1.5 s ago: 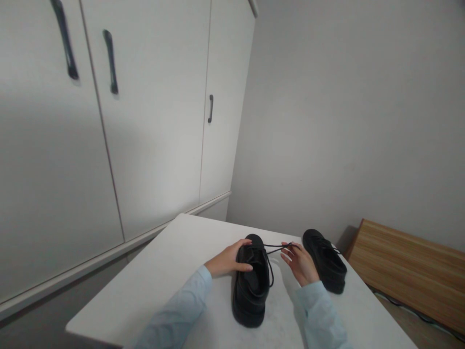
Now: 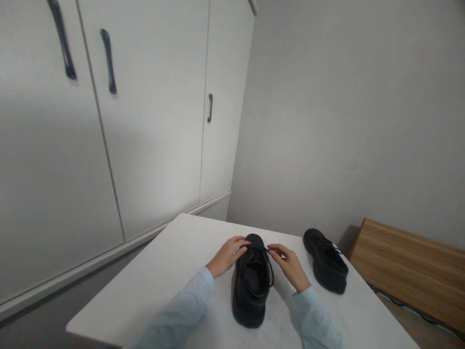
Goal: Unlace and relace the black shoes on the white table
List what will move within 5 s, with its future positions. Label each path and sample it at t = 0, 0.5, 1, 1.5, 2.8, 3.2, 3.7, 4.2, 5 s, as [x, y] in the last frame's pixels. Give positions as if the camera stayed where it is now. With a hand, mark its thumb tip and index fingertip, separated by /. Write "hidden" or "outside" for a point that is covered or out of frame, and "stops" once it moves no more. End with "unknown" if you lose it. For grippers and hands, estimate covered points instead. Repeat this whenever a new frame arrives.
black shoelace: [268, 253] [251, 250] [251, 250] [249, 247] [239, 245] [233, 239] [232, 229] [226, 228] [257, 250]
left hand: [247, 248]/[251, 244] [248, 249]/[248, 248] [248, 249]/[248, 249] [246, 244]/[246, 246] [244, 252]/[244, 246] [238, 242]/[238, 237] [232, 230]/[230, 227] [225, 225]/[225, 222] [254, 252]/[255, 251]
right hand: [270, 251]/[266, 248] [264, 262]/[262, 246] [263, 263]/[262, 246] [263, 263]/[262, 247] [263, 263]/[263, 245] [264, 263]/[266, 243] [264, 263]/[265, 244] [264, 263]/[264, 245] [258, 261]/[262, 237]

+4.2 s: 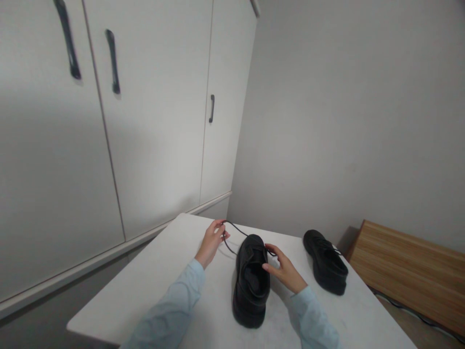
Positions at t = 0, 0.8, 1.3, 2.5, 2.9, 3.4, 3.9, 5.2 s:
black shoelace: [227, 228] [257, 251] [265, 261] [274, 255] [274, 257] [248, 246] [242, 236] [233, 234]
left hand: [226, 226]/[225, 222] [254, 252]/[255, 251] [261, 264]/[264, 263] [245, 248]/[246, 246] [246, 247]/[246, 247] [245, 245]/[244, 246] [239, 233]/[238, 237] [226, 229]/[227, 232]
right hand: [264, 264]/[264, 245] [258, 261]/[262, 237] [258, 259]/[254, 255] [273, 255]/[271, 247] [270, 255]/[269, 240] [259, 264]/[259, 248] [260, 264]/[260, 248] [260, 264]/[265, 254]

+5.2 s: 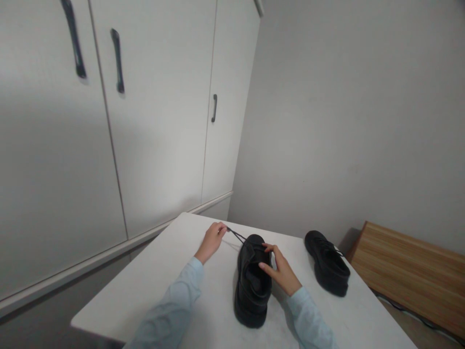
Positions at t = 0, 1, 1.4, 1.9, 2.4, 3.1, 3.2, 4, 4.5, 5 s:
black shoelace: [234, 234] [236, 239] [239, 244] [234, 240] [230, 236] [239, 239] [240, 243] [226, 233] [211, 229] [203, 222]
left hand: [227, 228]/[228, 231] [241, 240]/[243, 234] [243, 247]/[242, 247] [234, 228]/[234, 237] [225, 222]/[228, 230] [243, 241]/[241, 244] [242, 247]/[243, 248] [223, 234]/[226, 232] [211, 228]/[215, 228] [210, 227]/[213, 226]

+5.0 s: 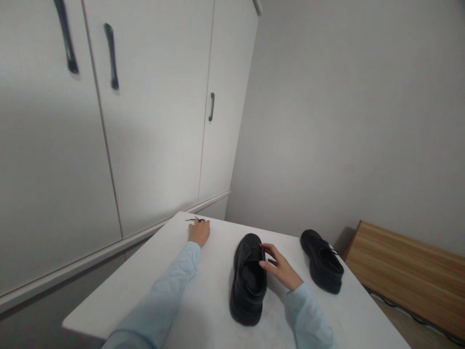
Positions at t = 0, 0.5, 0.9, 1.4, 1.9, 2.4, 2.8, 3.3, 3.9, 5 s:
black leather shoe: [248, 280] [249, 283] [249, 285] [250, 281] [250, 281] [249, 280] [249, 280] [250, 277] [249, 284] [237, 289]
gray felt insole: hidden hidden hidden hidden hidden hidden hidden hidden [257, 263] [271, 239]
left hand: [207, 227]/[209, 226] [258, 254]/[257, 257] [257, 278]/[257, 277] [259, 280]/[260, 276] [259, 281]/[258, 277] [259, 271]/[259, 271] [259, 272]/[258, 273] [260, 273]/[262, 268] [252, 261]/[255, 261] [288, 269]/[299, 266]
right hand: [261, 262]/[260, 247] [262, 262]/[260, 247] [262, 261]/[261, 247] [263, 260]/[261, 247] [263, 260]/[262, 248] [262, 260]/[261, 248] [262, 260]/[261, 247] [261, 260]/[260, 248] [262, 262]/[260, 248] [279, 248]/[278, 245]

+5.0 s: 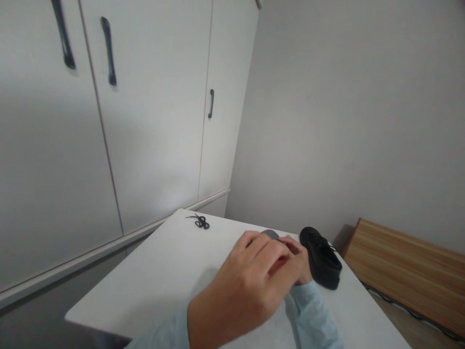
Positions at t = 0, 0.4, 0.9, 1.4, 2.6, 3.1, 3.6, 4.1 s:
black leather shoe: [236, 284] [231, 286] [231, 286] [231, 286] [244, 275] [244, 275] [244, 274] [245, 270]
gray felt insole: [270, 236] [260, 257] [250, 273] [247, 269] [196, 232] [197, 233] [193, 234] [193, 234]
left hand: [287, 264]/[298, 262] [262, 301]/[269, 302] [243, 255]/[247, 244] [238, 253]/[244, 245] [190, 227]/[193, 224] [196, 228]/[196, 221] [247, 285]/[249, 268] [249, 301]/[252, 288]
right hand: [278, 245]/[277, 242] [278, 242]/[276, 234] [271, 246]/[267, 235] [262, 256]/[269, 228] [256, 266]/[254, 244] [257, 266]/[254, 243] [257, 267]/[254, 243] [261, 254]/[257, 240]

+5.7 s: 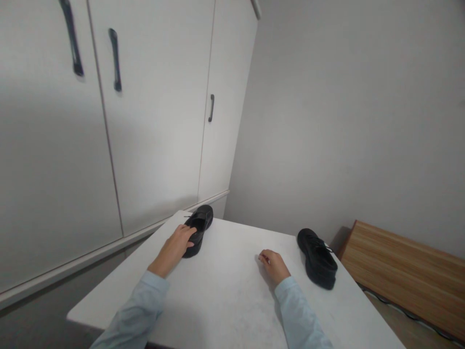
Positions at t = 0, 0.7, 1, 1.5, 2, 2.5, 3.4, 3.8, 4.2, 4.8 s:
black leather shoe: [317, 259] [317, 259] [317, 259] [317, 259] [315, 252] [304, 250] [248, 258] [248, 266] [249, 270] [249, 272]
left hand: [193, 241]/[198, 234] [245, 260]/[249, 256] [239, 267]/[243, 264] [237, 266]/[239, 268] [237, 266]/[239, 268] [237, 265]/[239, 268] [243, 252]/[246, 240] [246, 258]/[251, 244] [247, 259]/[251, 246] [247, 264]/[252, 250]
right hand: [261, 256]/[258, 262] [260, 259]/[258, 264] [259, 259]/[257, 265] [291, 247]/[288, 244] [315, 259]/[317, 259] [304, 246]/[305, 245] [243, 267]/[245, 272] [246, 273]/[242, 280] [270, 249]/[267, 247] [256, 257]/[259, 261]

